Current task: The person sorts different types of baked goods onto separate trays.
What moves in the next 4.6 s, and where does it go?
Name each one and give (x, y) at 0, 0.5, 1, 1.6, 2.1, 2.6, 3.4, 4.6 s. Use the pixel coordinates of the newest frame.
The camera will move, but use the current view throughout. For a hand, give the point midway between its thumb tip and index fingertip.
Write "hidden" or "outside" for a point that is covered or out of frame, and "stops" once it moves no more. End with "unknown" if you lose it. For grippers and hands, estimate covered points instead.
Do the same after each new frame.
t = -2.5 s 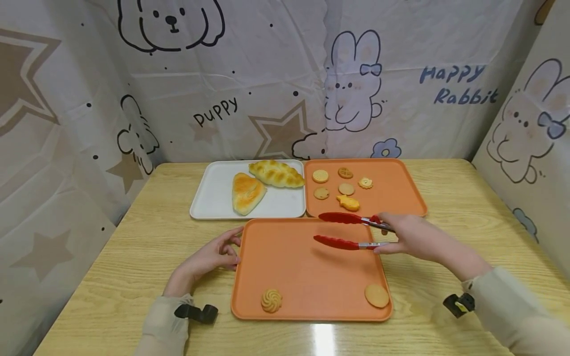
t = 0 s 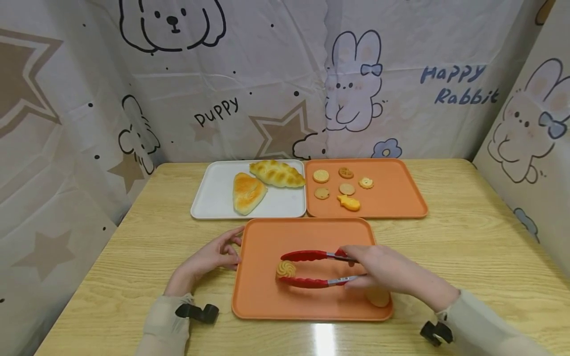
red-tipped metal tongs: (338, 269) (359, 251) (381, 232) (398, 217) (404, 210) (402, 208) (410, 214) (423, 262)
swirl butter cookie: (286, 270) (312, 245) (337, 222) (360, 205) (369, 197) stops
right hand: (340, 269) (365, 256) (389, 239) (407, 225) (412, 215) (410, 216) (418, 220) (422, 265)

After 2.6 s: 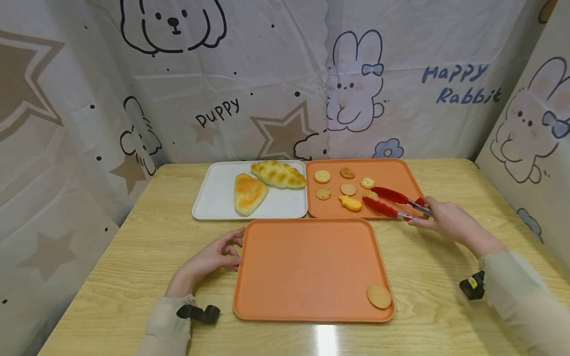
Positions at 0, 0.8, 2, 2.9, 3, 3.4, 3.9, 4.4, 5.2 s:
red-tipped metal tongs: (404, 209) (412, 214) (425, 263) (433, 285) (433, 285) (431, 281) (426, 259) (419, 234) (429, 209)
flat round brown biscuit: (379, 297) (379, 297) (379, 297) (379, 297) (379, 293) (375, 285) (371, 260) (372, 234) (389, 202)
right hand: (412, 216) (420, 220) (424, 266) (429, 287) (429, 289) (428, 285) (423, 261) (421, 237) (431, 214)

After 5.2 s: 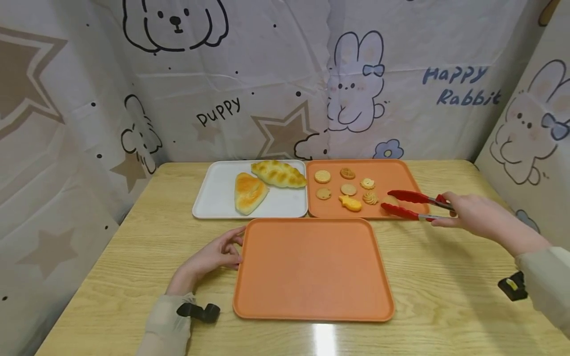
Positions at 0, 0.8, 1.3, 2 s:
red-tipped metal tongs: (428, 210) (427, 204) (431, 220) (440, 259)
right hand: (430, 214) (431, 210) (438, 227) (443, 263)

